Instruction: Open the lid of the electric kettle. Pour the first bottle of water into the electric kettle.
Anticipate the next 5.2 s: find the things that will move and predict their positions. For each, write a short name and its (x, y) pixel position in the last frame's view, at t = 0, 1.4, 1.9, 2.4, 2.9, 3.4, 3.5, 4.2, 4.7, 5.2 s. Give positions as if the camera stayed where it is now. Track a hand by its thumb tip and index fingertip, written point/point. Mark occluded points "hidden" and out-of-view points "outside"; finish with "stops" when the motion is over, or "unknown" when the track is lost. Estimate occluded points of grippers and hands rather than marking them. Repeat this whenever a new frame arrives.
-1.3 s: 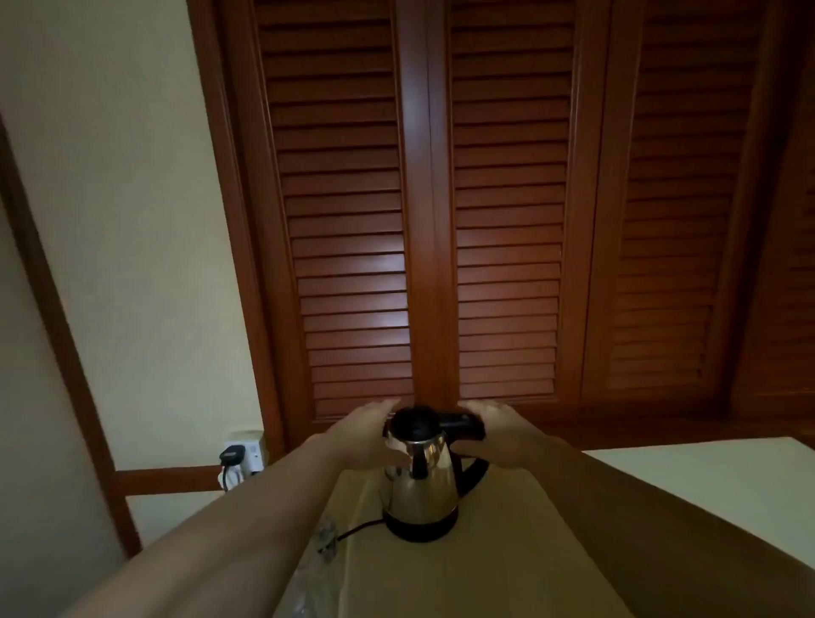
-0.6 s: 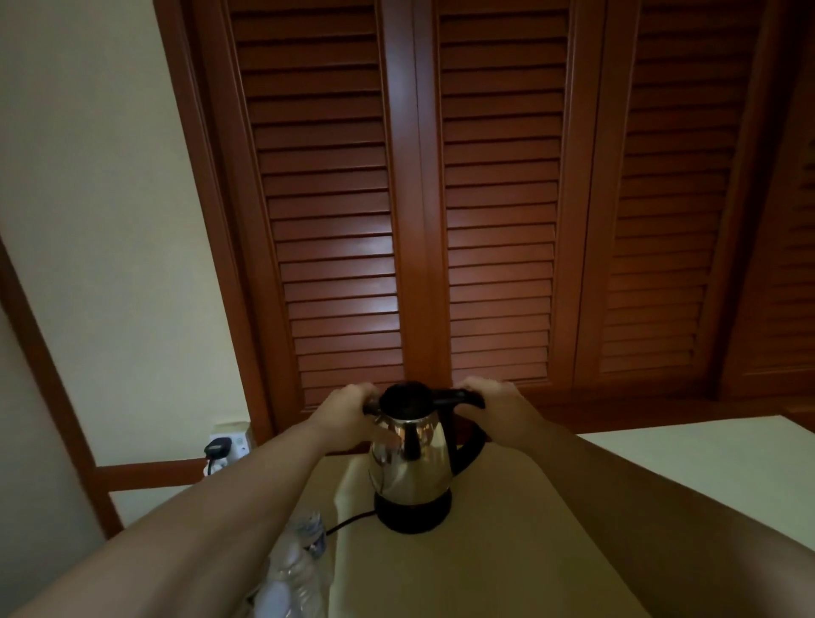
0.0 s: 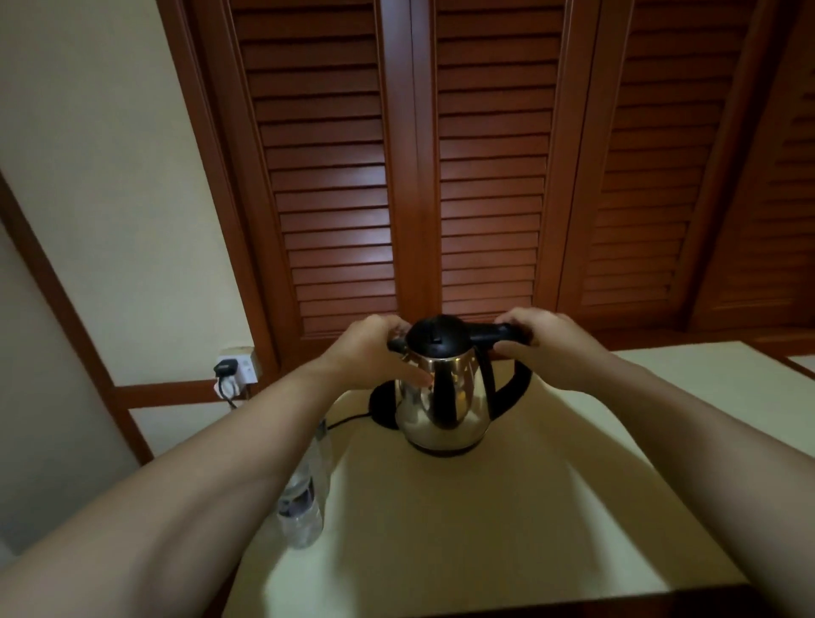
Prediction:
steel electric kettle: (443, 389) (515, 468) (531, 441) (530, 434) (525, 438) stops
small plastic water bottle: (298, 506) (298, 506) (298, 506) (298, 506) (298, 506) (298, 506) (299, 491) (368, 443) (425, 454) (434, 459)
white bottle cap: (284, 459) (284, 459) (284, 459) (284, 459) (284, 459) (284, 459) (285, 458) (367, 404) (427, 416) (438, 422)
left hand: (427, 384)/(418, 343) (507, 498)/(480, 421) (518, 474)/(496, 408) (516, 476)/(488, 414) (429, 567)/(417, 505) (356, 610)/(360, 561) (355, 611)/(360, 561) (394, 496)/(354, 464) (445, 493)/(430, 468) (448, 500)/(434, 474)
right hand: (498, 343)/(494, 330) (526, 459)/(494, 384) (554, 438)/(570, 354) (568, 454)/(621, 364) (465, 515)/(475, 463) (303, 491)/(301, 442) (278, 489)/(277, 449) (348, 424)/(368, 410) (411, 416)/(427, 410) (420, 425)/(448, 418)

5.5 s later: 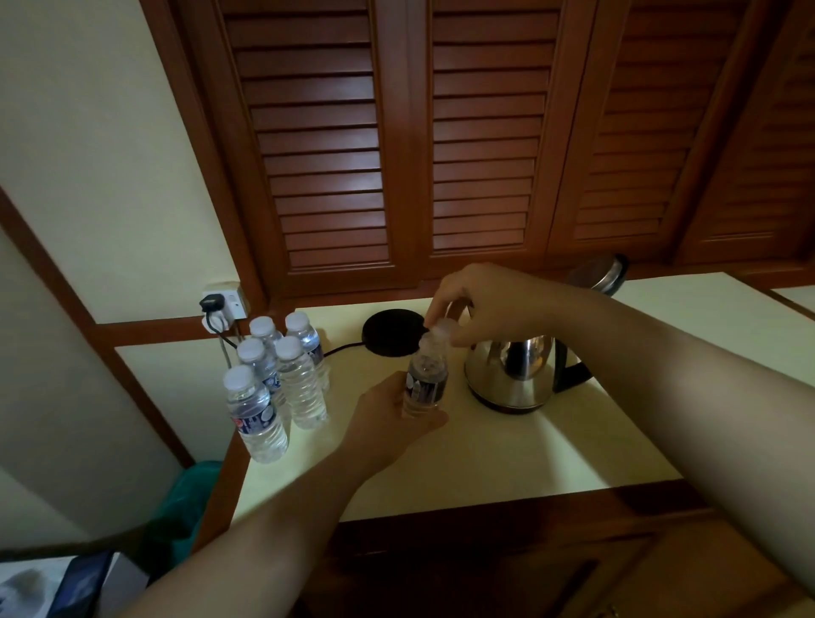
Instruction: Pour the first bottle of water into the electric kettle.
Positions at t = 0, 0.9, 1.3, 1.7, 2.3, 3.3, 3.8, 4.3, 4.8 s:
small plastic water bottle: (425, 381) (422, 348) (443, 298) (455, 281) (452, 283) (462, 282) (464, 276) (472, 271) (467, 283)
left hand: (443, 416)/(429, 392) (445, 377)/(427, 346) (462, 323)/(446, 294) (462, 313)/(459, 272) (448, 313)/(461, 268) (452, 304)/(464, 272) (458, 290)/(467, 256) (464, 286)/(473, 244) (458, 304)/(464, 270)
right hand: (442, 331)/(426, 324) (535, 426)/(559, 420) (539, 419)/(570, 379) stops

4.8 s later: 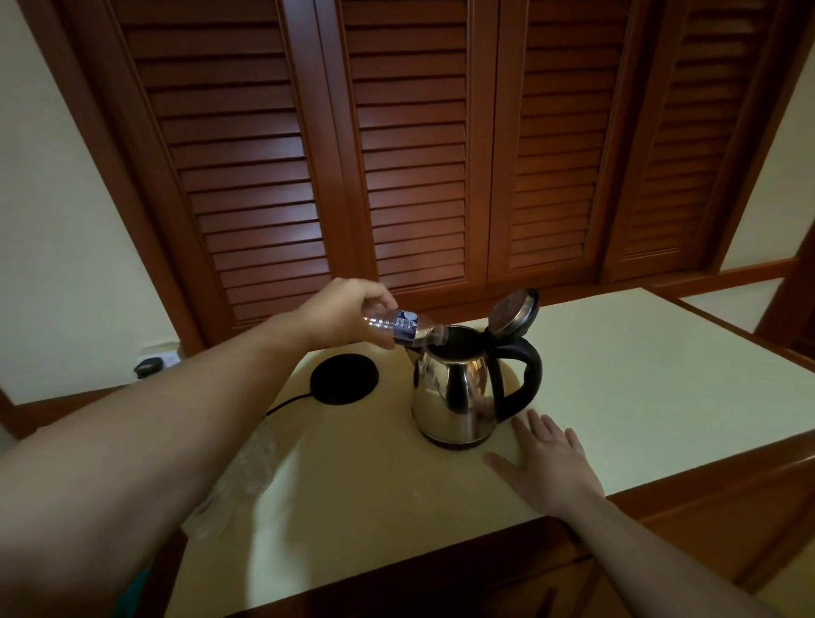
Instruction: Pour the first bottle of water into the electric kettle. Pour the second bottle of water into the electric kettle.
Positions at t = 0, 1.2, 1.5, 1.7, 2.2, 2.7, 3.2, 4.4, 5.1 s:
small plastic water bottle: (401, 326) (376, 452) (406, 461) (440, 462) (534, 447) (601, 404) (613, 344) (604, 349) (604, 349)
white bottle cap: hidden (421, 414) (445, 432) (486, 433) (583, 415) (637, 370) (621, 313) (614, 317) (614, 317)
left hand: (392, 349)/(395, 315) (383, 479)/(377, 438) (415, 488)/(413, 439) (456, 490)/(449, 439) (568, 470)/(557, 423) (631, 423)/(616, 382) (610, 433)/(569, 396) (403, 513)/(396, 489) (218, 516)/(175, 512)
right hand: (488, 451)/(515, 409) (420, 417)/(418, 412) (447, 432)/(436, 419) (487, 437)/(473, 426) (584, 424)/(577, 418) (630, 368)/(635, 372) (612, 322)/(610, 306) (437, 486)/(441, 465) (361, 512)/(369, 471)

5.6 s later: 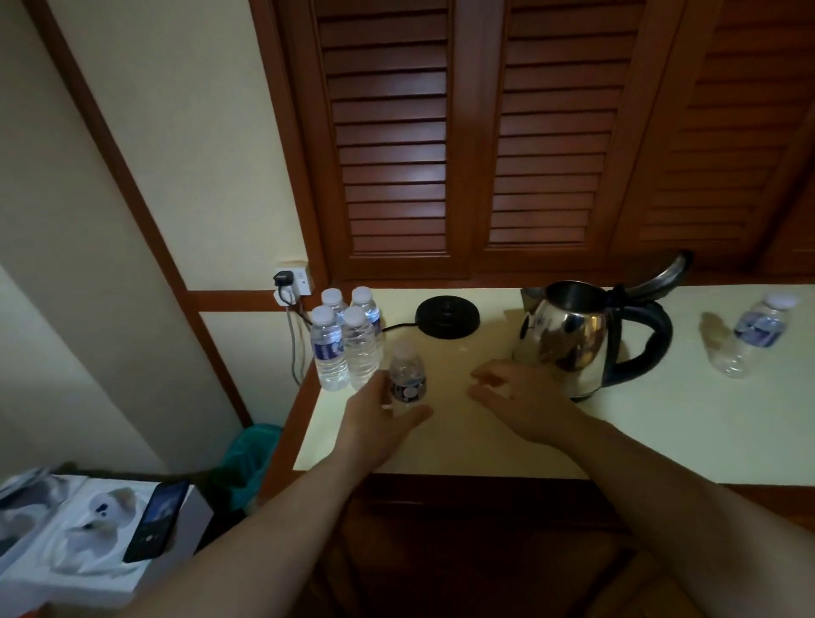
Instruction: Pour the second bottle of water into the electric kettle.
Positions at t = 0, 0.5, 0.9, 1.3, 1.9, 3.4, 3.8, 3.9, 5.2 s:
small plastic water bottle: (407, 382) (457, 384) (455, 386) (455, 383) (454, 382) (514, 269) (512, 265) (512, 266) (530, 266)
white bottle cap: (404, 348) (457, 348) (456, 347) (460, 338) hidden hidden hidden hidden hidden
left hand: (429, 409)/(405, 385) (472, 418)/(453, 389) (471, 419)/(457, 387) (468, 417)/(457, 384) (469, 404)/(450, 371) (508, 292)/(519, 251) (503, 285)/(517, 243) (503, 285)/(516, 242) (514, 283)/(536, 239)
right hand: (468, 385)/(471, 378) (435, 349)/(473, 352) (458, 352)/(434, 336) (453, 339)/(445, 330) (508, 423)/(514, 406) (582, 413)/(619, 379) stops

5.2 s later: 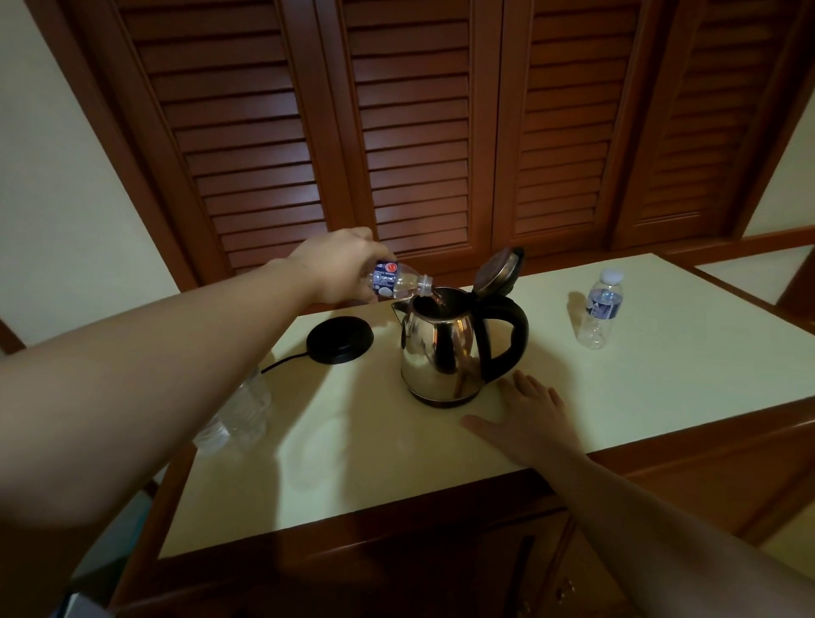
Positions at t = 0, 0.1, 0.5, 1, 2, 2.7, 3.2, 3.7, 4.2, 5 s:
small plastic water bottle: (391, 280) (392, 282) (396, 285) (400, 281) (338, 380) (334, 416) (352, 414) (388, 413) (478, 393) (576, 347)
white bottle cap: hidden hidden hidden hidden hidden (360, 398) (380, 403) (419, 402) (514, 366) (587, 309)
left hand: (376, 301)/(392, 253) (379, 301)/(394, 254) (382, 302)/(389, 258) (385, 294)/(396, 254) (344, 406)/(325, 380) (334, 443)/(329, 398) (353, 439)/(349, 390) (390, 437)/(386, 389) (487, 421)/(470, 370) (593, 361)/(564, 336)
right hand: (465, 415)/(498, 372) (465, 414)/(499, 372) (466, 414)/(499, 372) (465, 413)/(498, 373) (399, 442)/(407, 417) (362, 401)/(361, 385) (380, 389)/(400, 405) (417, 401)/(424, 395) (494, 372)/(509, 371) (617, 361)/(630, 350)

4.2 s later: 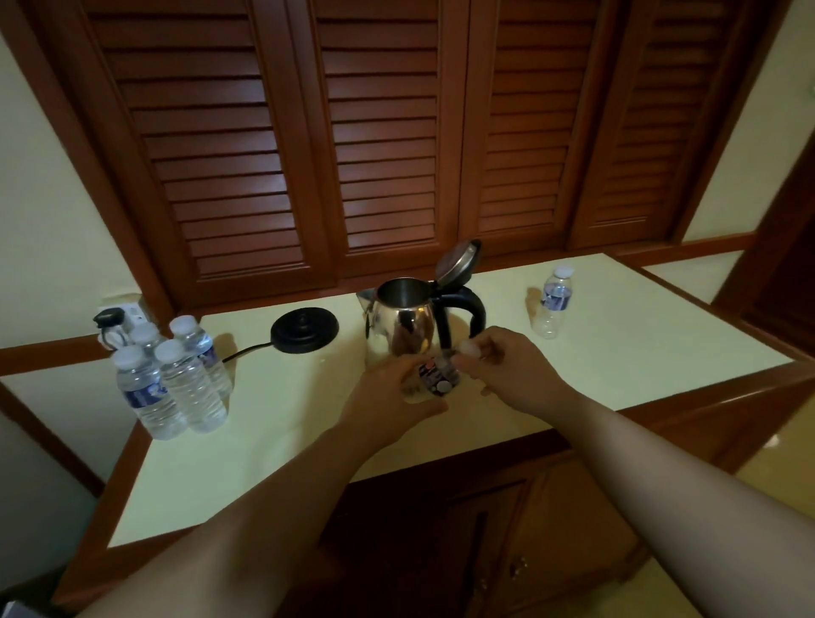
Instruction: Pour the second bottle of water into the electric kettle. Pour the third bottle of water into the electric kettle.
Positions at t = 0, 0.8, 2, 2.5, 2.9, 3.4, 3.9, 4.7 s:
small plastic water bottle: (438, 377) (530, 335) (527, 305) stops
small plastic water bottle: (149, 395) (149, 395) (149, 395) (149, 395) (149, 391) (149, 403) (264, 407) (284, 407)
white bottle cap: (470, 349) (540, 300) (534, 273) stops
white bottle cap: (129, 357) (129, 357) (129, 357) (129, 357) (130, 355) (130, 367) (255, 373) (272, 368)
left hand: (446, 403)/(431, 355) (545, 348)/(520, 325) (485, 415)/(478, 395) (301, 464)/(295, 442) (171, 426)/(140, 418) (171, 415)/(139, 394) (276, 434)/(257, 406) (295, 431)/(281, 402)
right hand: (453, 356)/(466, 355) (567, 349)/(579, 339) (518, 385)/(519, 381) (338, 437)/(346, 398) (338, 440)/(348, 403) (341, 439)/(348, 403) (247, 372)/(260, 358) (249, 385)/(267, 361)

